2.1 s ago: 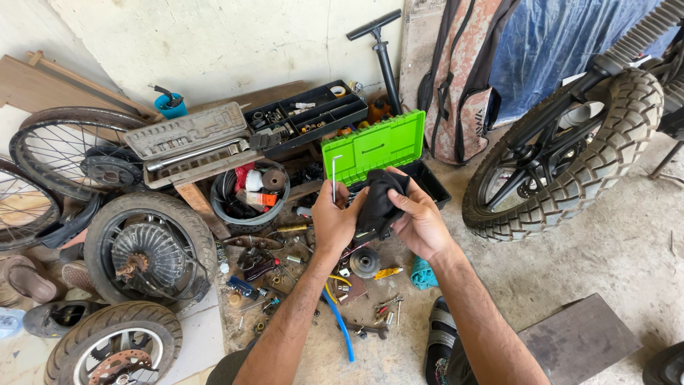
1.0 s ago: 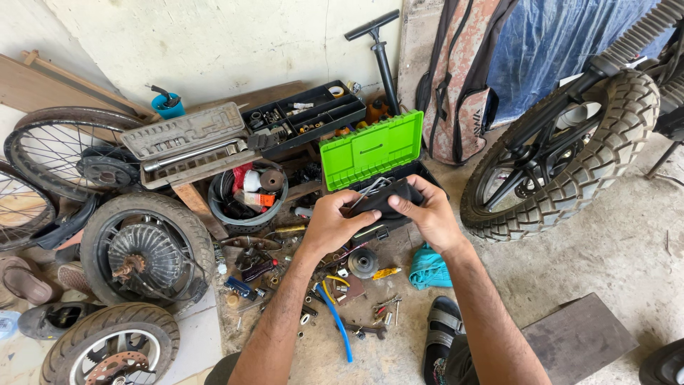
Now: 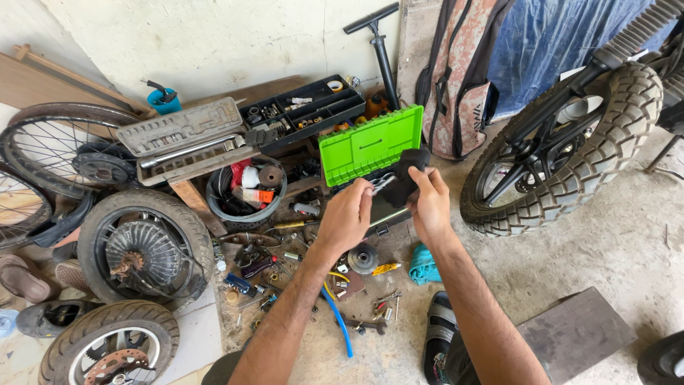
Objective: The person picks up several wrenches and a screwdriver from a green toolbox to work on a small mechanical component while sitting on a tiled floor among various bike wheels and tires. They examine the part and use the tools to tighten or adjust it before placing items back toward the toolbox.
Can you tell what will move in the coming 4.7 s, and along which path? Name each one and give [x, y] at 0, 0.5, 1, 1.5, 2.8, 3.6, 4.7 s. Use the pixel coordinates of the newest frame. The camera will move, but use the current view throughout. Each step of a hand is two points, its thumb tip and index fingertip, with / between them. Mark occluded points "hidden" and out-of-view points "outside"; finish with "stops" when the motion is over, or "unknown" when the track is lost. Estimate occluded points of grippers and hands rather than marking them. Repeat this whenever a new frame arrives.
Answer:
silver L-shaped hex key: [377, 186] [374, 188] [370, 190] [363, 191] hidden hidden [341, 180]
black cloth rag: [404, 178] [379, 179] [378, 188] [382, 202] [370, 191] [378, 190] [383, 185]
left hand: [372, 191]/[372, 188] [372, 195]/[370, 190] [367, 196]/[360, 196] [359, 200]/[356, 196] [356, 183]/[352, 180] [369, 188]/[362, 185] [312, 174]/[306, 196]
right hand: [413, 170]/[414, 175] [383, 195]/[389, 178] [383, 192]/[379, 177] [381, 184]/[371, 188] [373, 192]/[373, 175] [375, 191]/[377, 175] [378, 186]/[380, 171]

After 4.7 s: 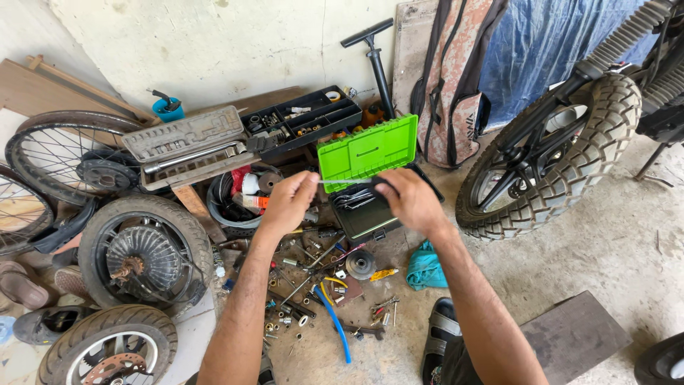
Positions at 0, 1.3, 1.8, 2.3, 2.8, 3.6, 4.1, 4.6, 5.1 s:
silver L-shaped hex key: [342, 182] [364, 182] [367, 187] [365, 187] [364, 196] [350, 187] [348, 190] [346, 193] [343, 197]
black cloth rag: [383, 187] [354, 197] [369, 189] [368, 189] [386, 182] [401, 167] [382, 192] [382, 197] [353, 199]
left hand: [315, 175]/[309, 197] [345, 199]/[349, 222] [346, 199]/[348, 223] [344, 198]/[347, 223] [348, 202]/[347, 227] [338, 199]/[326, 209] [345, 210]/[329, 215] [341, 209]/[326, 212] [334, 195]/[319, 203]
right hand: [378, 188]/[380, 175] [356, 189]/[353, 193] [374, 179]/[366, 181] [374, 181]/[366, 184] [391, 171]/[384, 174] [412, 160]/[400, 161] [352, 209]/[344, 196] [353, 212]/[347, 199] [356, 202]/[353, 190]

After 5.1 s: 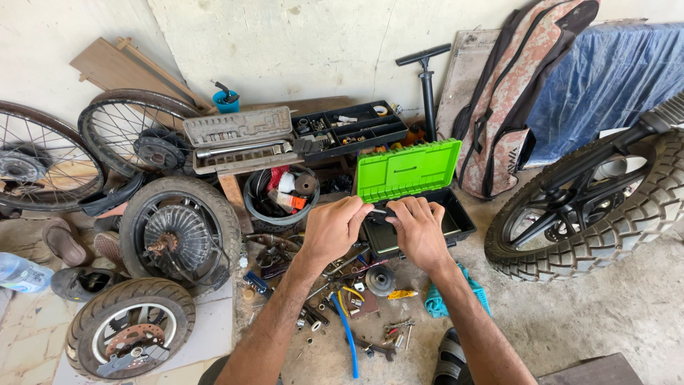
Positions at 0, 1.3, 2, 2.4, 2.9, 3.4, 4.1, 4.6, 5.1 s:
silver L-shaped hex key: [378, 212] hidden [369, 204] [373, 196] [354, 189] [375, 216] [382, 205] [375, 210] [376, 218]
black cloth rag: [387, 215] [381, 217] [395, 210] [391, 214] [400, 209] [382, 209] [390, 218] [390, 205] [394, 215]
left hand: [371, 209]/[355, 214] [380, 220]/[372, 224] [351, 207]/[341, 218] [366, 214]/[366, 202] [358, 207]/[358, 211] [371, 222]/[366, 221] [372, 216]/[366, 220] [371, 213]/[373, 231] [371, 226]/[366, 232]
right hand: [389, 219]/[389, 206] [382, 222]/[383, 205] [389, 215]/[390, 203] [385, 215]/[385, 205] [399, 207]/[400, 196] [384, 217]/[387, 203] [394, 205]/[390, 204] [393, 207]/[392, 195] [388, 212]/[393, 199]

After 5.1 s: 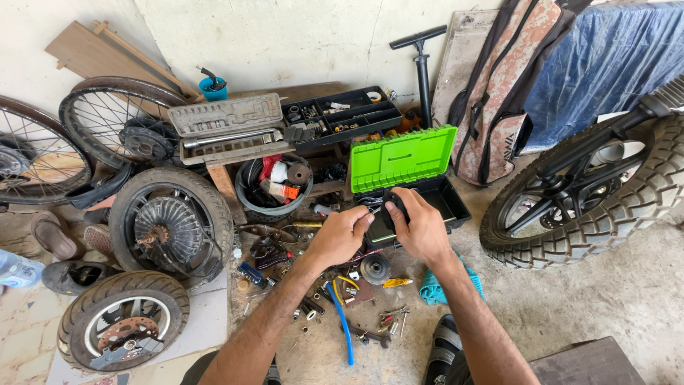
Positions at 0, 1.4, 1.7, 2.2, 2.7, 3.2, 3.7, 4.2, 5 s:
black cloth rag: [394, 207] [400, 203] [404, 200] [398, 208] [384, 213] [370, 223] [369, 226] [368, 225] [378, 215]
left hand: [371, 219]/[365, 225] [376, 225]/[375, 219] [383, 218]/[376, 223] [378, 222]/[372, 234] [372, 222]/[373, 222] [361, 210]/[355, 209] [362, 209]/[357, 213] [361, 207]/[358, 208] [367, 213]/[373, 223]
right hand: [388, 205]/[394, 191] [396, 202]/[402, 194] [399, 195]/[405, 188] [391, 201]/[389, 196] [379, 201]/[375, 204] [367, 223]/[366, 215] [365, 227]/[366, 214] [366, 226]/[365, 213] [378, 203]/[372, 204]

